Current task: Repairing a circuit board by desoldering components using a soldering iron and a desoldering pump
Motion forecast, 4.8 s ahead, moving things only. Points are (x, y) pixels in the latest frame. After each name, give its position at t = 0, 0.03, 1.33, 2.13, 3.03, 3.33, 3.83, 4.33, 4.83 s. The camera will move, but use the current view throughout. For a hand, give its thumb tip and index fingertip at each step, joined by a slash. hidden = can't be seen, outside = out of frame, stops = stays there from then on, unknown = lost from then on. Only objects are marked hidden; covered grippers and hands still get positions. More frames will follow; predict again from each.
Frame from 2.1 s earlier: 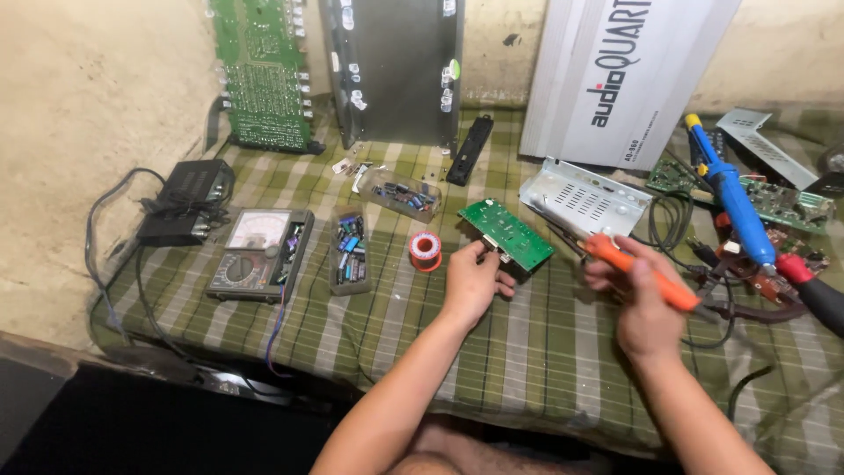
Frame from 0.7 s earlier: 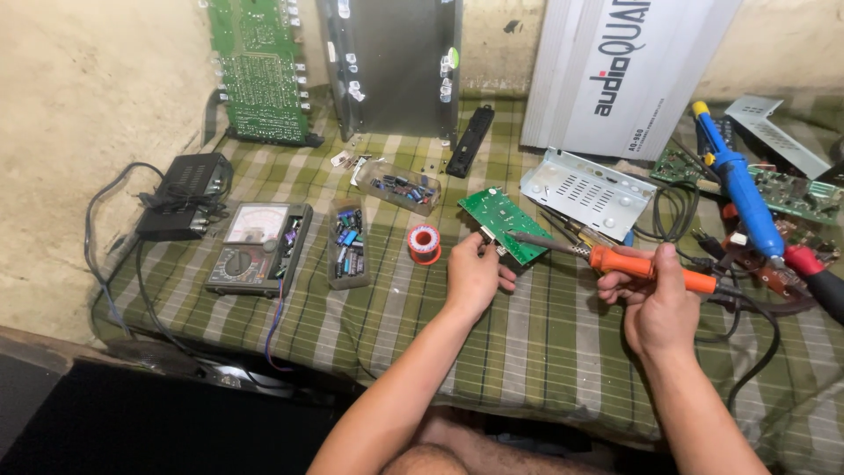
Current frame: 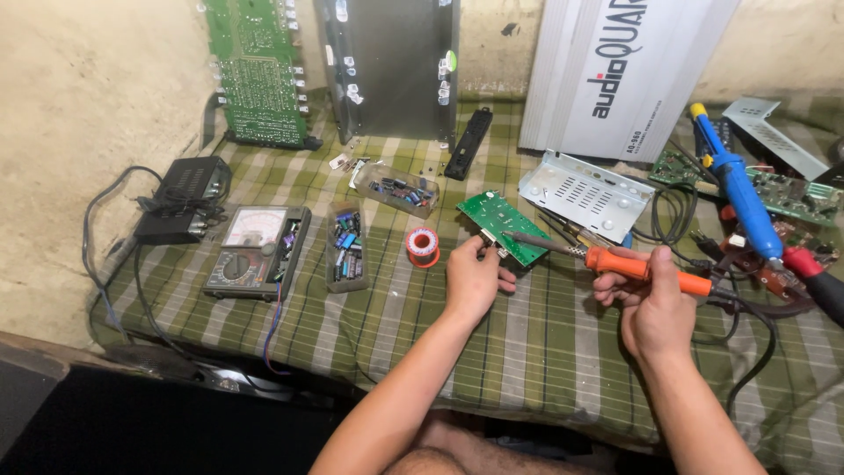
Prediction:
orange soldering iron: (609, 261) (609, 261) (609, 267) (613, 267) (611, 266) (624, 266) (689, 257) (820, 228) outside
blue and yellow desoldering pump: (736, 179) (736, 179) (736, 179) (736, 179) (736, 179) (736, 179) (736, 179) (724, 176) (799, 151)
left hand: (492, 247)/(504, 251) (493, 247)/(504, 250) (486, 234)/(493, 257) (500, 250)/(504, 245) (496, 255)/(496, 253) (491, 256)/(490, 255) (481, 268)/(478, 260) (456, 261)/(454, 251) (559, 265)/(545, 242)
right hand: (664, 248)/(613, 254) (665, 248)/(612, 254) (663, 253)/(614, 259) (668, 252)/(617, 259) (667, 252)/(615, 259) (686, 255)/(631, 258) (762, 268)/(701, 249) (772, 243)/(799, 222) (794, 250)/(828, 222)

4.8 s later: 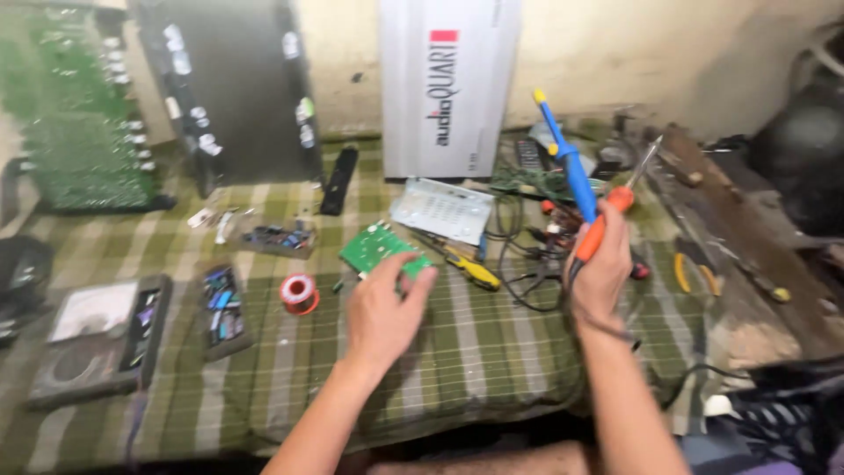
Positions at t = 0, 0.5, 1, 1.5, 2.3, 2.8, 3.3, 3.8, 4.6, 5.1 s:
orange soldering iron: (612, 210) (693, 239) (436, 299) (491, 258) (476, 278) (475, 279) (476, 279) (476, 282) (477, 260) (536, 205)
blue and yellow desoldering pump: (570, 161) (409, 243) (388, 423) (348, 249) (264, 231) (267, 231) (270, 230) (268, 223) (415, 375) (386, 318)
left hand: (431, 276)/(417, 259) (441, 291)/(416, 299) (408, 417)/(415, 383) (360, 289)/(354, 261) (260, 234)/(265, 209) (266, 233)/(265, 206) (268, 233)/(264, 205) (281, 226)/(281, 209) (403, 393)/(415, 347) (401, 349)/(388, 304)
right hand: (586, 230)/(598, 207) (680, 263)/(665, 243) (480, 318)/(445, 300) (522, 253)/(501, 252) (499, 270)/(486, 271) (497, 270)/(483, 272) (498, 270)/(484, 273) (496, 273)/(485, 276) (514, 261)/(484, 249) (555, 208)/(552, 201)

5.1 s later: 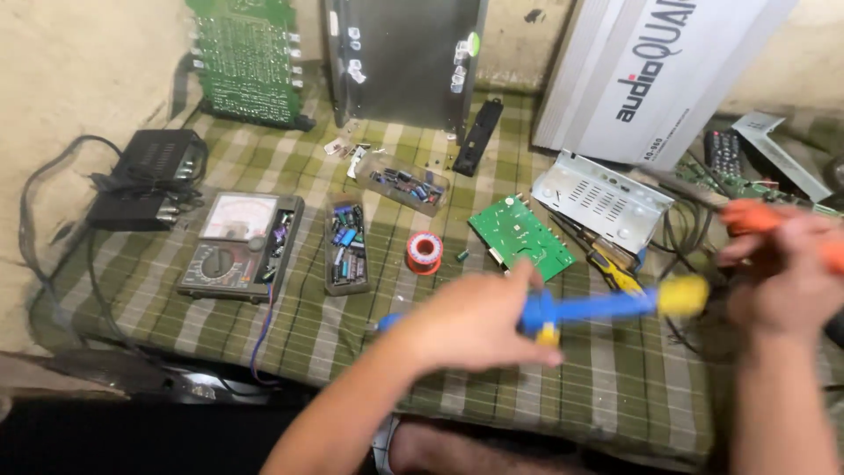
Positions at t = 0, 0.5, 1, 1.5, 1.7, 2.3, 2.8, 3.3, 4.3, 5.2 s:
orange soldering iron: (754, 218) (655, 230) (631, 242) (631, 242) (631, 241) (630, 241) (628, 241) (681, 226) (680, 221) (631, 240)
blue and yellow desoldering pump: (541, 313) (430, 135) (439, 143) (446, 144) (436, 144) (442, 147) (475, 154) (413, 130) (570, 195) (438, 149)
left hand: (560, 357)/(538, 293) (413, 151)/(439, 120) (425, 161)/(453, 131) (432, 161)/(460, 133) (420, 163)/(448, 132) (431, 167)/(454, 134) (478, 178)/(481, 139) (436, 145)/(444, 122) (553, 246)/(549, 209) (434, 168)/(454, 139)
right hand: (791, 230)/(782, 218) (683, 222)/(672, 229) (651, 227)/(647, 237) (648, 227)/(645, 236) (649, 226)/(647, 236) (649, 225)/(644, 238) (647, 226)/(646, 242) (719, 217)/(687, 224) (715, 215)/(683, 214) (652, 225)/(636, 230)

